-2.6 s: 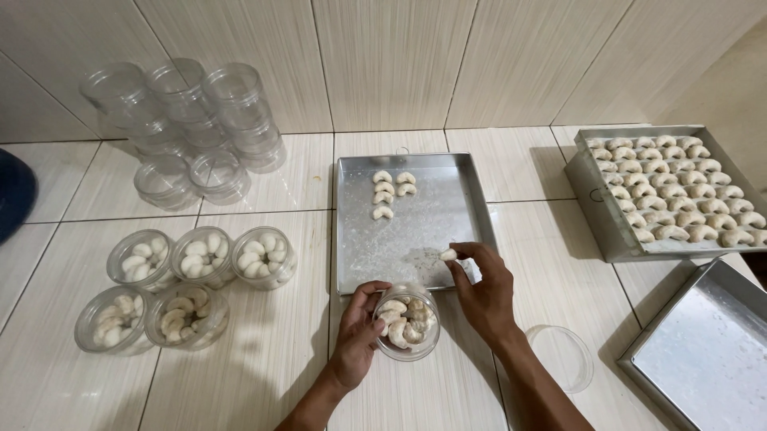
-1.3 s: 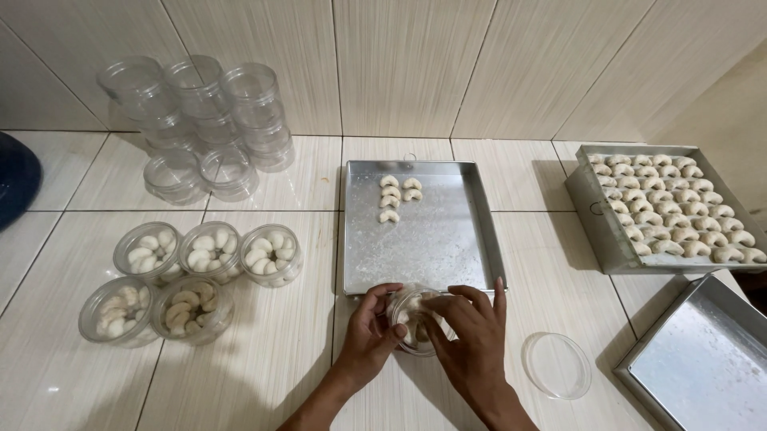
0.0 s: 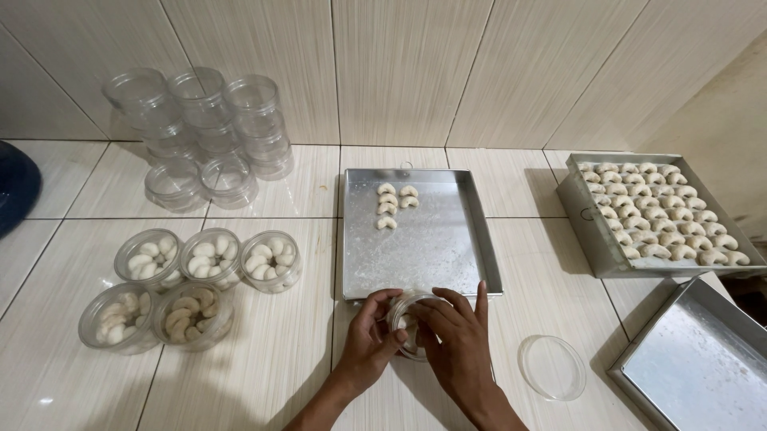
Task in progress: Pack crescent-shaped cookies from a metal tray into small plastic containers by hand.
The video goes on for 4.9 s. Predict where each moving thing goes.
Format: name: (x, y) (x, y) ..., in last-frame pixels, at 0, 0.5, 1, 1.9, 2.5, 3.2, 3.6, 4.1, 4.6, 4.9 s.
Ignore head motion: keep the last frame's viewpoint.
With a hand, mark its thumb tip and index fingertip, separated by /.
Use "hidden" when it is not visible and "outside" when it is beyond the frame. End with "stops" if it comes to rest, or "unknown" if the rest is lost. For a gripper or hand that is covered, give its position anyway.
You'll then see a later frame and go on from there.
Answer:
clear round plastic container of cookies: (417, 326) (415, 323) (407, 321) (421, 322) (419, 314) (398, 313) (396, 315) stops
crescent cookie: (387, 199) (387, 199) (387, 199) (387, 199) (387, 199) (387, 199) (387, 199) (387, 199) (399, 203) (407, 206)
left hand: (408, 331)/(404, 292) (396, 321)/(394, 284) (381, 307)/(392, 283) (408, 330)/(404, 283) (409, 336)/(401, 279) (375, 303)/(384, 279) (370, 303)/(383, 278) stops
right hand: (418, 328)/(411, 312) (453, 282)/(453, 280) (457, 270)/(456, 251) (457, 262)/(450, 262) (458, 277)/(452, 258) (444, 269)/(445, 256) (416, 221)/(412, 210) (392, 201)/(379, 190) (394, 200)/(382, 191) (406, 210)/(403, 201)

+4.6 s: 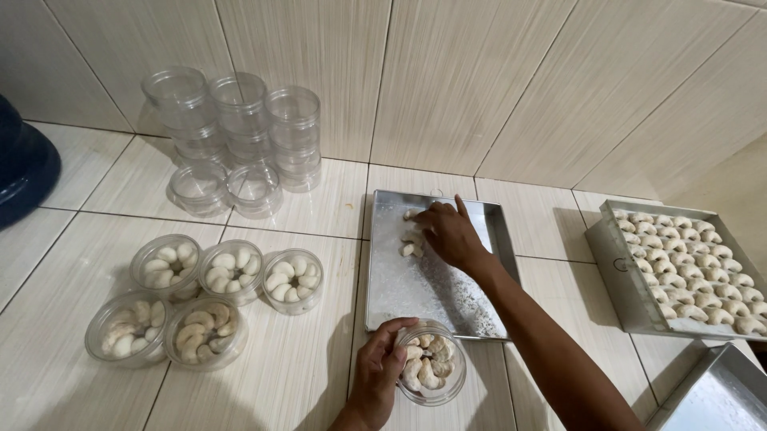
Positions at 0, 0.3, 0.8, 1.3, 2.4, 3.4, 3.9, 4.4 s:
clear round plastic container of cookies: (428, 363) (428, 366) (427, 363) (422, 355) (419, 334) (431, 341) stops
crescent cookie: (430, 234) (439, 240) (447, 266) (446, 270) (475, 266) (444, 325) hidden hidden
left hand: (406, 350)/(418, 323) (406, 351)/(419, 323) (404, 349)/(416, 322) (397, 346)/(406, 315) (400, 348)/(395, 301) (420, 355)/(404, 304) stops
right hand: (426, 232)/(416, 222) (441, 246)/(440, 236) (459, 275)/(458, 261) (454, 275)/(454, 267) (484, 277)/(477, 268) (464, 343)/(460, 324) (437, 339)/(435, 325) (430, 344)/(428, 337)

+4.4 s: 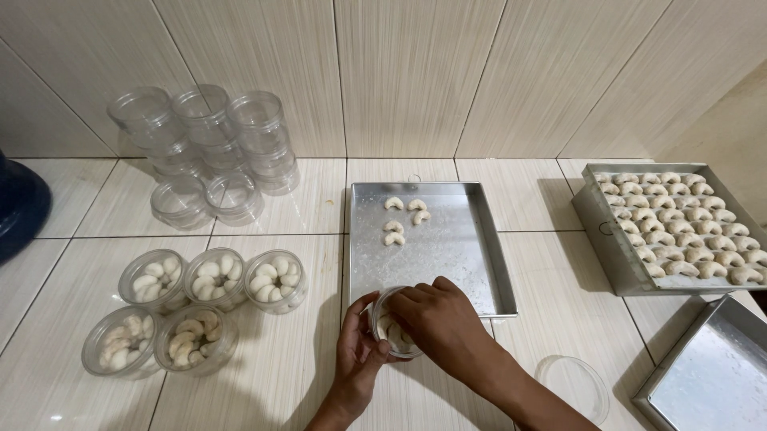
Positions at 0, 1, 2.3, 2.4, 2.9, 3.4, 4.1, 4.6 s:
clear round plastic container of cookies: (401, 323) (404, 333) (402, 336) (402, 335) (395, 336) stops
left hand: (390, 340)/(378, 291) (381, 327)/(383, 298) (370, 329)/(384, 298) (369, 324)/(382, 300) (363, 323)/(379, 293) (360, 329)/(384, 300) (366, 337)/(387, 303) (361, 333)/(384, 301)
right hand: (398, 325)/(396, 318) (476, 272)/(466, 249) (459, 249)/(478, 264) (469, 262)/(463, 254) (480, 267)/(450, 246) (444, 260)/(442, 249) (413, 207)/(408, 193) (417, 193)/(414, 191)

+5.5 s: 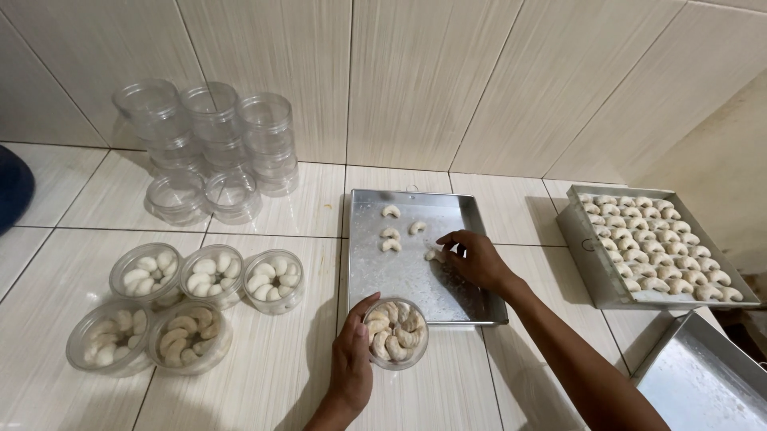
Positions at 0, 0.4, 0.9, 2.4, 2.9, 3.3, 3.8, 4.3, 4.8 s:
clear round plastic container of cookies: (394, 333) (397, 322) (394, 316) (399, 319) (401, 320) (406, 320) (397, 336) (394, 335) (392, 326)
left hand: (362, 325)/(379, 298) (370, 324)/(373, 291) (372, 325)/(370, 289) (386, 332)/(373, 292) (385, 332)/(375, 292) (388, 332)/(373, 290) (372, 328)/(380, 304) stops
right hand: (444, 255)/(440, 245) (435, 260)/(436, 253) (433, 262)/(432, 253) (400, 319)/(400, 316) (408, 328)/(398, 313) (431, 311)/(420, 296) (460, 265)/(457, 268) (447, 272)/(458, 282) (452, 285)/(450, 275)

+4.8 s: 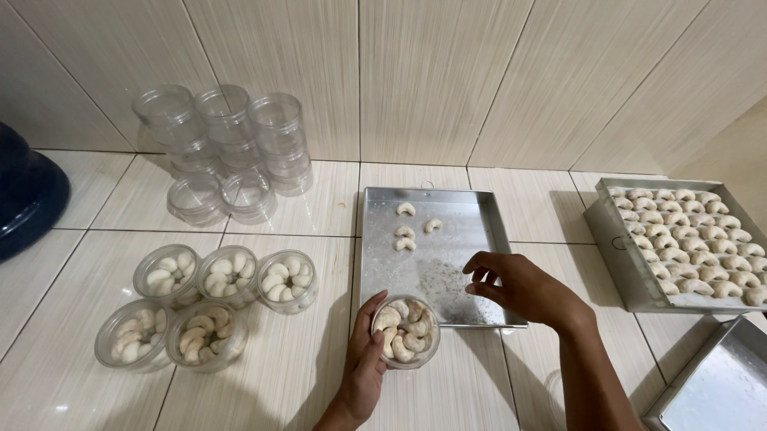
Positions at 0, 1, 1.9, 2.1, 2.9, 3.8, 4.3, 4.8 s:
clear round plastic container of cookies: (405, 332) (380, 327) (379, 324) (381, 323) (408, 325) stops
crescent cookie: (404, 231) (404, 231) (402, 231) (407, 232) (450, 269) (415, 311) hidden hidden
left hand: (382, 332)/(387, 293) (347, 326)/(358, 295) (346, 325)/(356, 293) (347, 325)/(358, 291) (387, 336)/(385, 294) (397, 336)/(389, 293) stops
right hand: (469, 289)/(468, 278) (456, 279)/(451, 265) (405, 233)/(409, 228) (407, 235)/(409, 227) (456, 279)/(449, 270) (427, 326)/(423, 308) (407, 328)/(404, 322) (413, 327)/(405, 318)

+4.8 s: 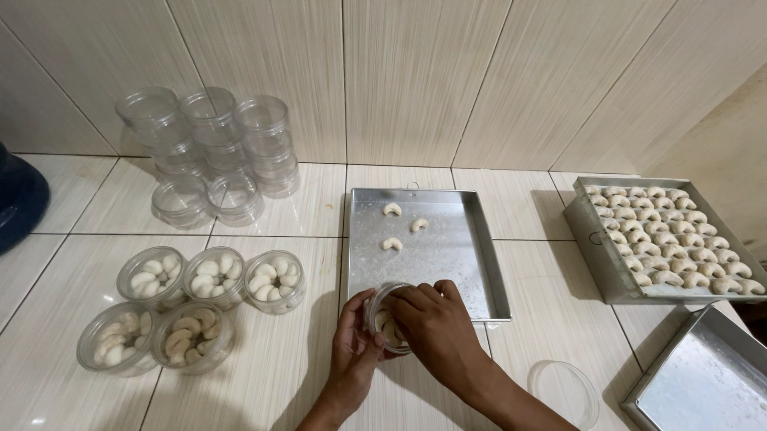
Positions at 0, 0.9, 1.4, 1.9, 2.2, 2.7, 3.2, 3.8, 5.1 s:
clear round plastic container of cookies: (397, 318) (387, 327) (378, 329) (373, 327) (373, 329) (370, 321) (355, 317) stops
left hand: (385, 332)/(375, 288) (359, 322)/(365, 297) (347, 325)/(357, 289) (346, 323)/(352, 298) (343, 323)/(360, 291) (340, 323)/(349, 286) (320, 321)/(333, 290) stops
right hand: (397, 322)/(390, 313) (452, 275)/(462, 278) (449, 272)/(460, 285) (455, 286)/(446, 260) (455, 297)/(451, 269) (456, 279)/(443, 257) (433, 284)/(427, 271) (433, 228)/(426, 214) (419, 230)/(421, 222)

